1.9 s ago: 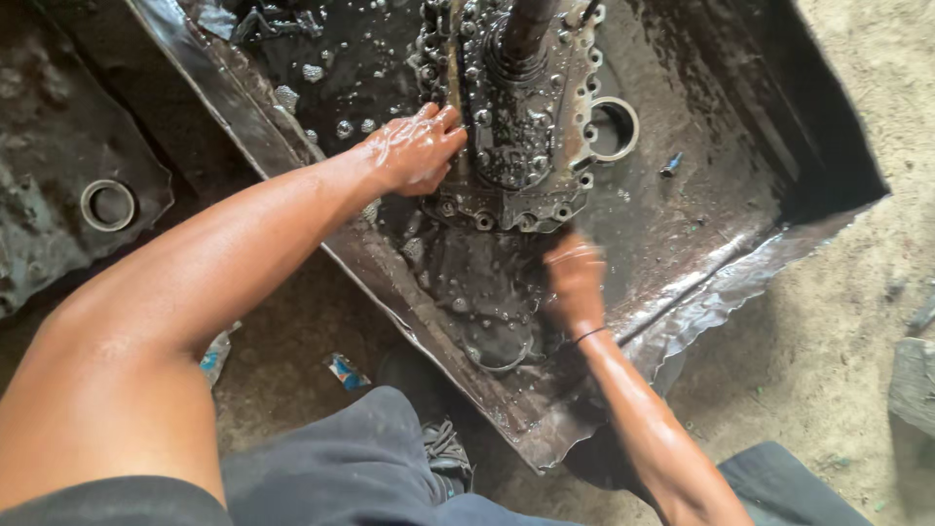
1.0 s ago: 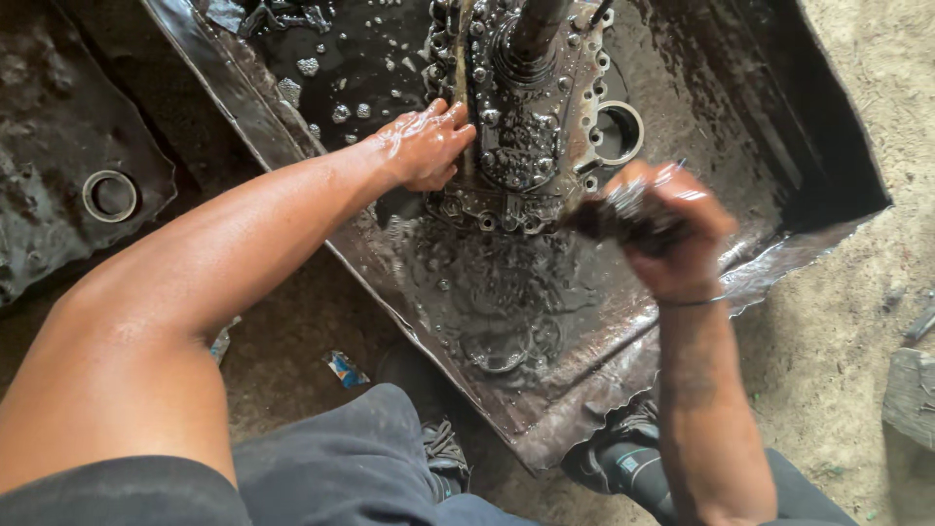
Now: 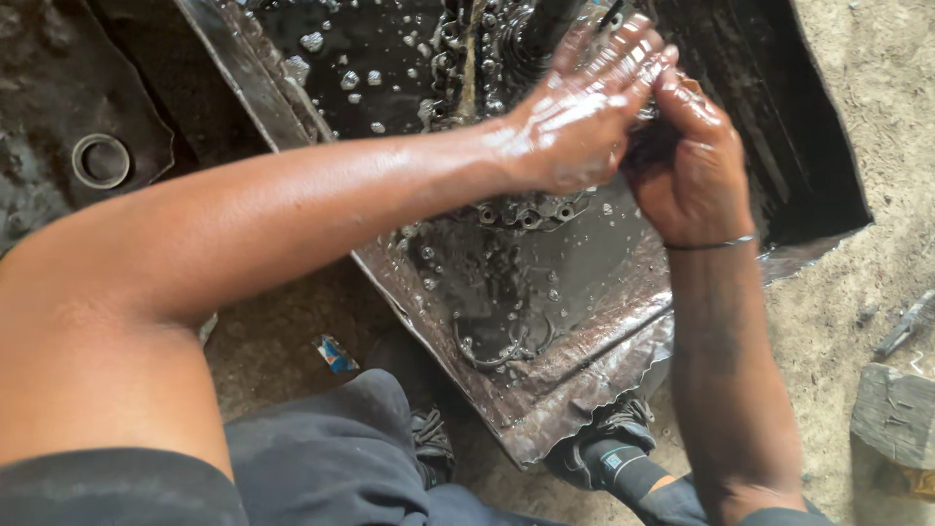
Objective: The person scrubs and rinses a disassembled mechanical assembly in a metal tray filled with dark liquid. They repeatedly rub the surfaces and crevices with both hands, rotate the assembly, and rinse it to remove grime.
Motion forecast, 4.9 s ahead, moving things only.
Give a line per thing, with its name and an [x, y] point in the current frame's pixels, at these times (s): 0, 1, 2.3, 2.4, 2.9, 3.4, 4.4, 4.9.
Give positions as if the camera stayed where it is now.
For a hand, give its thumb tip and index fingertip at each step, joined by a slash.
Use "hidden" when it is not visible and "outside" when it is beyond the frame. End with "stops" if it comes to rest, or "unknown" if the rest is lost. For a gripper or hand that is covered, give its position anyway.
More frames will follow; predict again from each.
small brown scrubbing rag: [650, 134] [495, 115] [592, 285] [592, 285] [592, 285] [650, 205] outside hidden
left hand: [618, 133]/[663, 44] [462, 87]/[457, 65] [501, 139]/[507, 66] [499, 139]/[504, 66] [495, 133]/[499, 58] [504, 124]/[499, 65] [494, 123]/[501, 69] [502, 117]/[512, 65]
right hand: [673, 74]/[649, 55] [457, 90]/[476, 141] [633, 178]/[649, 188] [627, 170]/[620, 185] [626, 192]/[616, 209] [579, 274]/[597, 261] outside [749, 135]/[757, 133]

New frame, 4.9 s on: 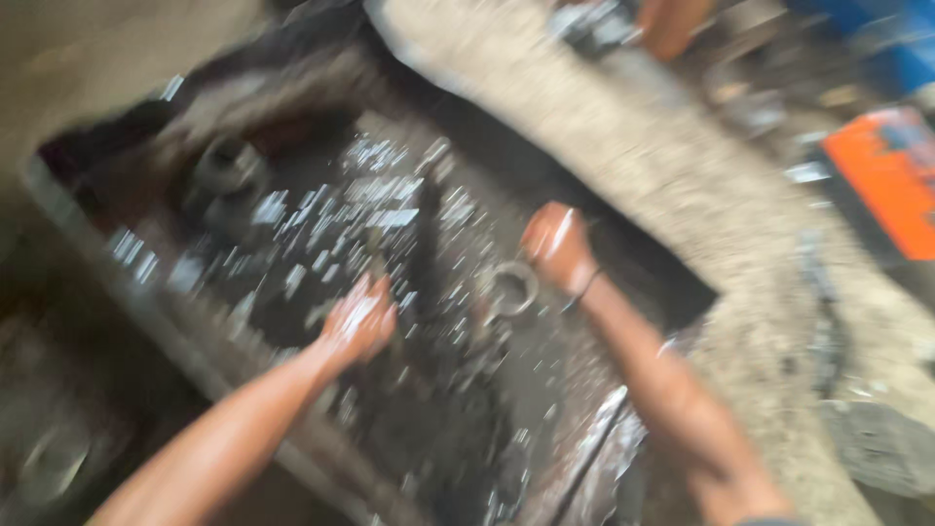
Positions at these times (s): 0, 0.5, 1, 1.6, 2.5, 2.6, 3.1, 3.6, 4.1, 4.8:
metal gearbox housing with splined shaft: [416, 292] [416, 292] [416, 292] [416, 292] [416, 292] [416, 292] [416, 292] [416, 282] [450, 282] [431, 284]
small brown scrubbing rag: hidden hidden hidden [527, 236] [514, 352] [513, 362] [509, 406] stops
left hand: [391, 311]/[381, 279] [384, 317]/[374, 285] [385, 312]/[375, 284] [390, 310]/[378, 285] [385, 307]/[372, 286] [387, 307]/[373, 285] [397, 334]/[379, 290] [398, 345]/[377, 306] [330, 186]/[310, 160] [238, 216]/[242, 197]
right hand: [540, 240]/[543, 237] [498, 406]/[508, 382] [491, 401]/[487, 385] [519, 220]/[511, 219] [499, 309]/[502, 314] [499, 367]/[504, 368] [506, 321]/[497, 326] [494, 306]/[471, 311] [518, 316]/[511, 344] [506, 306]/[508, 340]

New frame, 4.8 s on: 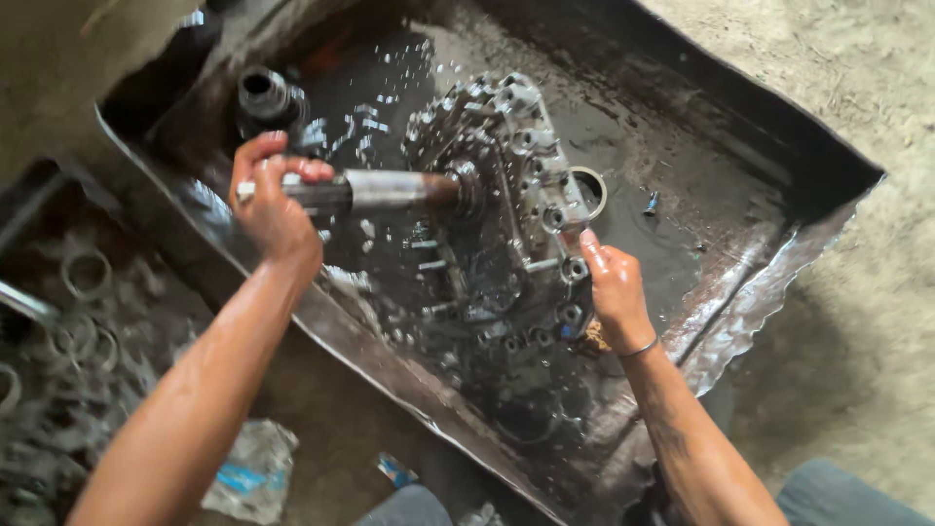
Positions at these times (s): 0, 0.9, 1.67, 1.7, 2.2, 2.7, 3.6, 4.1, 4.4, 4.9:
metal gearbox housing with splined shaft: [494, 216] [470, 230] [491, 242] [491, 246] [484, 225] [455, 225] [423, 214] [427, 220] stops
small brown scrubbing rag: [595, 336] [595, 336] [595, 336] [595, 336] [595, 336] [595, 336] [595, 336] [528, 278] [488, 285] [504, 215]
left hand: [278, 163]/[277, 140] [273, 167]/[278, 144] [284, 141]/[289, 125] [283, 139]/[288, 125] [272, 160]/[280, 168] [264, 169]/[267, 189] [392, 143]/[370, 138] [429, 162]/[396, 143] [431, 163]/[401, 148] [439, 163]/[406, 144]
right hand: [586, 239]/[586, 277] [567, 155]/[544, 168] [559, 185]/[555, 225] [560, 190]/[553, 229] [510, 183]/[513, 229] [434, 197]/[441, 196] [522, 269]/[543, 268] [524, 294]/[523, 288] [483, 297]/[473, 277] [479, 235]/[488, 222]

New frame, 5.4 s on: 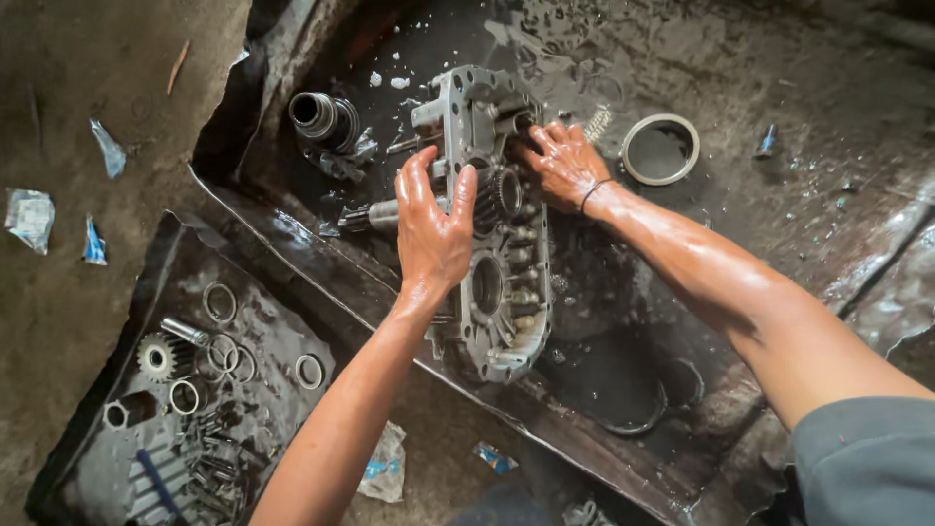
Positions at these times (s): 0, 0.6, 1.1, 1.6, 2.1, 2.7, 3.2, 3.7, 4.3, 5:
small brown scrubbing rag: [523, 142] [535, 128] [531, 121] [546, 142] [515, 148] [508, 135] [512, 148] [499, 122] [504, 119] [534, 104]
left hand: [473, 171]/[433, 148] [469, 174]/[430, 152] [461, 182]/[414, 152] [467, 185]/[421, 155] [464, 185]/[419, 155] [466, 184]/[421, 154] [462, 187]/[423, 155] stops
right hand: [542, 174]/[525, 142] [548, 152]/[535, 132] [539, 147]/[523, 122] [553, 154]/[551, 142] [534, 169]/[530, 155] [527, 160]/[514, 143] [533, 163]/[535, 151] [513, 148]/[497, 126] [512, 141]/[503, 138] [547, 133]/[536, 108]

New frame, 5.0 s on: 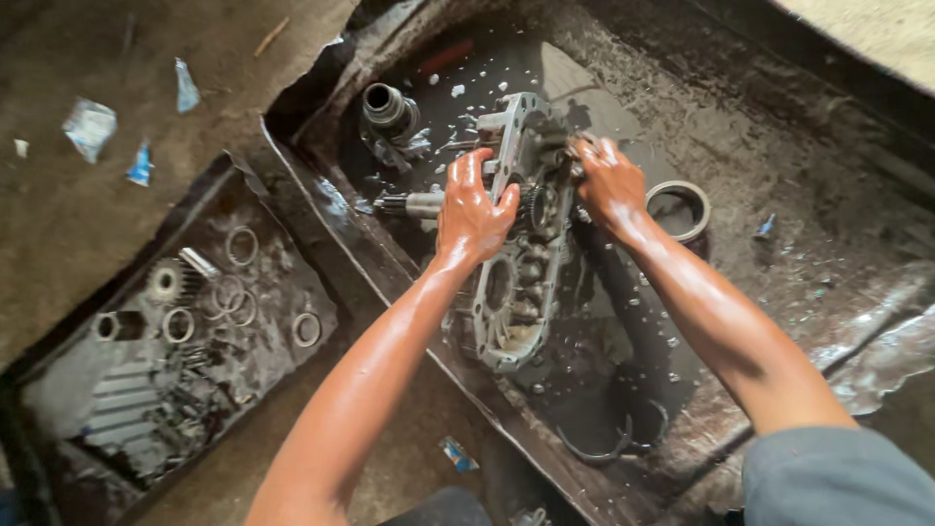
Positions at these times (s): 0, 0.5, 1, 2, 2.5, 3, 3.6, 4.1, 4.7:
metal gearbox housing with splined shaft: [519, 231] [515, 226] [526, 230] [516, 222] [502, 236] [530, 213] [538, 216] [542, 217] [542, 223]
small brown scrubbing rag: [574, 152] [591, 267] [618, 258] [604, 246] [592, 257] [597, 182] [579, 186] [577, 176] [568, 178]
left hand: [513, 188]/[484, 153] [511, 184]/[479, 150] [408, 127]/[431, 143] [424, 158]/[454, 175] [514, 155]/[481, 129] [529, 174]/[503, 132] [544, 175]/[522, 133] [543, 179]/[520, 138] [541, 182]/[518, 141]
right hand: [584, 176]/[580, 152] [591, 281]/[589, 256] [627, 284]/[609, 258] [604, 272]/[596, 248] [596, 274]/[589, 249] [596, 187]/[593, 160] [581, 200]/[582, 179] [582, 201]/[581, 184] [576, 203]/[578, 197]

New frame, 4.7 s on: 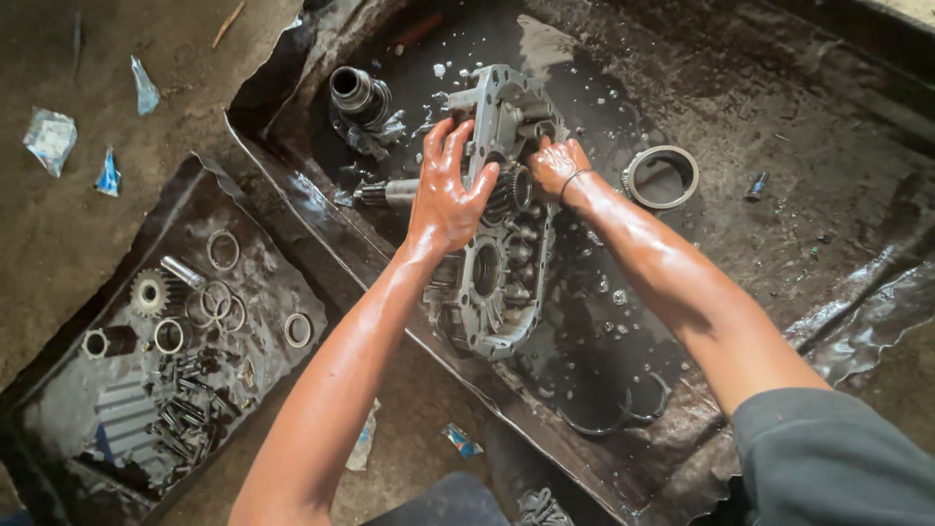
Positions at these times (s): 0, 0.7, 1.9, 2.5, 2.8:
metal gearbox housing with splined shaft: [500, 212] [497, 210] [500, 212] [501, 226] [497, 236]
small brown scrubbing rag: [538, 149] [535, 201] [557, 255] [524, 256] [521, 291]
left hand: [494, 169]/[467, 124] [491, 167]/[464, 124] [492, 171]/[468, 128] [487, 181]/[466, 139] [484, 184]/[465, 147]
right hand: [548, 176]/[550, 168] [542, 226]/[534, 188] [569, 253]/[562, 230] [527, 289]/[522, 266] [537, 315]/[522, 287]

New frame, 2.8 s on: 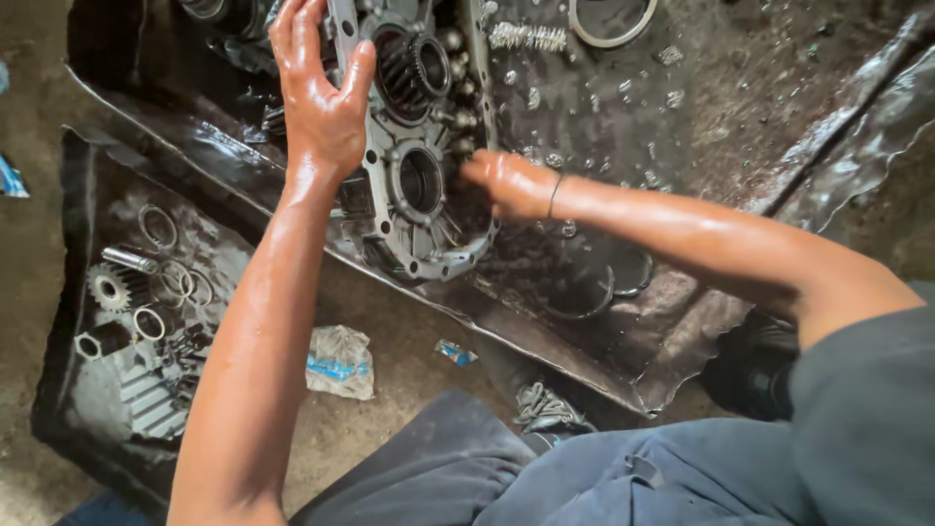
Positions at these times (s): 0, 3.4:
metal gearbox housing with splined shaft: [409, 117] [385, 126]
small brown scrubbing rag: [467, 175] [278, 77]
left hand: [367, 49]/outside [365, 28]/[364, 40]
right hand: [491, 198]/[468, 171] [235, 41]/[235, 53]

